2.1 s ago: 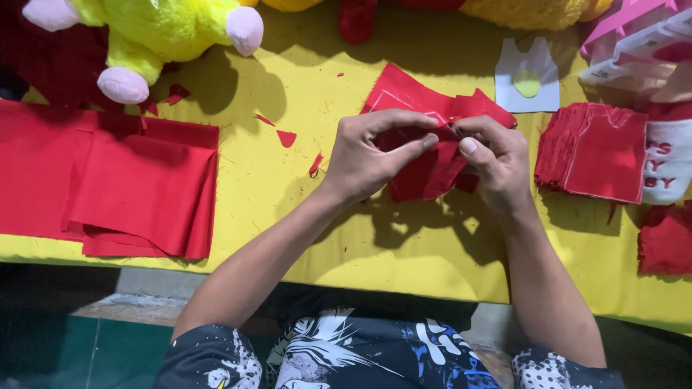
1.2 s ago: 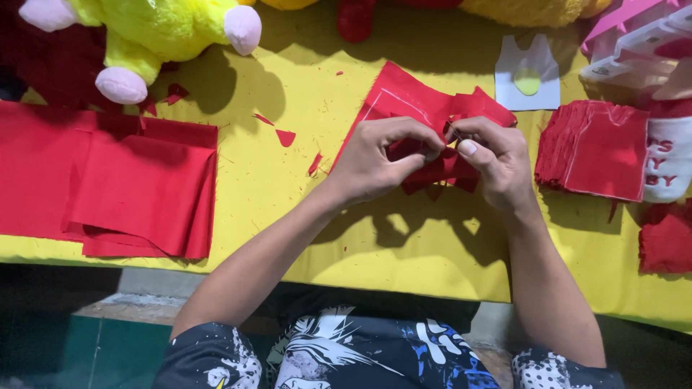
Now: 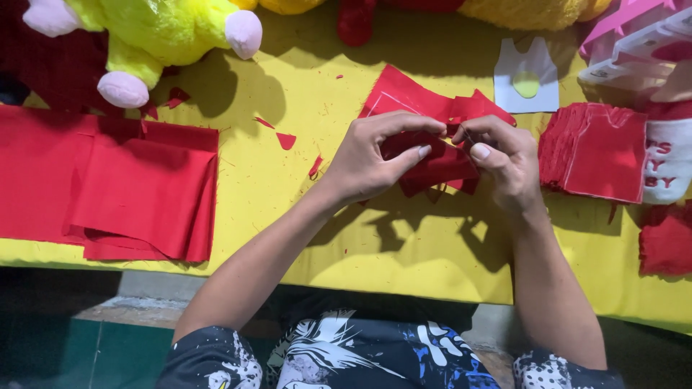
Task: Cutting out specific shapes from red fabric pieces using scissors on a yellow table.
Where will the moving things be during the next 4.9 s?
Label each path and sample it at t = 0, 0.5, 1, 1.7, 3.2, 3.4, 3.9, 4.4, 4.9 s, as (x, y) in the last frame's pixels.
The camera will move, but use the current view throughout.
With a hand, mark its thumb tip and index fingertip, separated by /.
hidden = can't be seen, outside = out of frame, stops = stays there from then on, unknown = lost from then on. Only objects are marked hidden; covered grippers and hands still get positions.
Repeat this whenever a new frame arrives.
small black thread snips: (468, 140) (463, 145) (460, 153) (466, 151) (465, 151) (465, 151) (464, 150) stops
right hand: (473, 152)/(455, 142) (468, 155)/(450, 139) (457, 160)/(446, 143) (452, 151)/(443, 141) stops

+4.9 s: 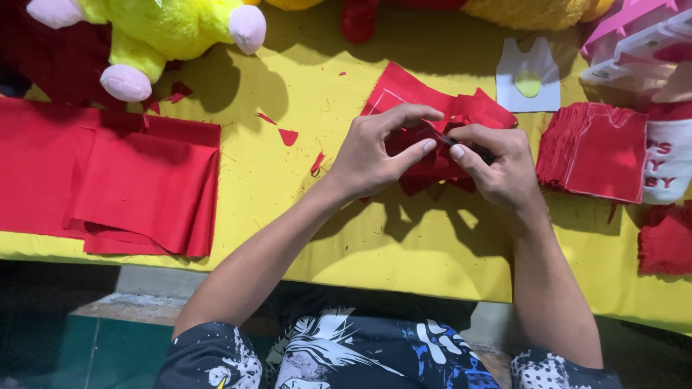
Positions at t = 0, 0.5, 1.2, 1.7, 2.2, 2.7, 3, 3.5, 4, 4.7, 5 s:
left hand: (434, 143)/(443, 114) (435, 141)/(444, 116) (437, 140)/(443, 114) (436, 142)/(445, 118) (436, 143)/(440, 127) (432, 142)/(436, 134) (434, 143)/(438, 135) stops

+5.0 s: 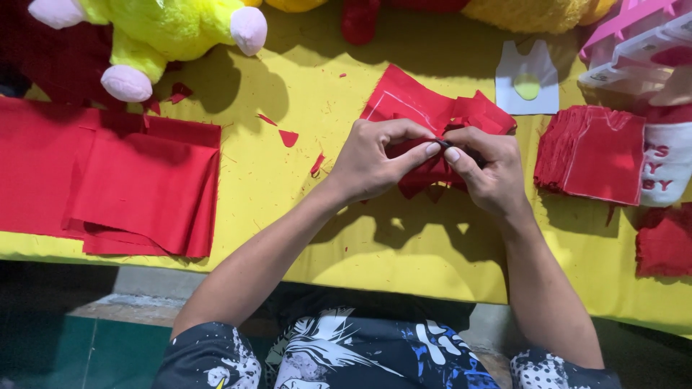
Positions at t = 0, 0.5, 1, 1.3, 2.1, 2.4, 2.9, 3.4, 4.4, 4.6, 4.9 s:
red fabric piece with white outline: (430, 161) (431, 162) (427, 155) (427, 153) (432, 152) (433, 149) (432, 147) (433, 147) (423, 141) stops
small black thread snips: (460, 149) (460, 147) (467, 158) (468, 152) (472, 134) (471, 134) (474, 133) (468, 136) (464, 147) stops
left hand: (433, 146)/(440, 141) (435, 146)/(442, 139) (438, 141)/(444, 116) (433, 140)/(426, 107) (436, 137)/(440, 118) (429, 139)/(439, 133) (432, 133)/(442, 118) (440, 140)/(440, 120) (427, 135)/(432, 127) (423, 133)/(431, 126) (419, 134)/(431, 128)
right hand: (449, 146)/(438, 143) (450, 147)/(441, 139) (440, 155)/(438, 152) (446, 151)/(445, 150) (476, 147)/(460, 130) (479, 148)/(457, 131) (486, 148)/(461, 131) (478, 149)/(454, 133) (449, 145)/(443, 131) stops

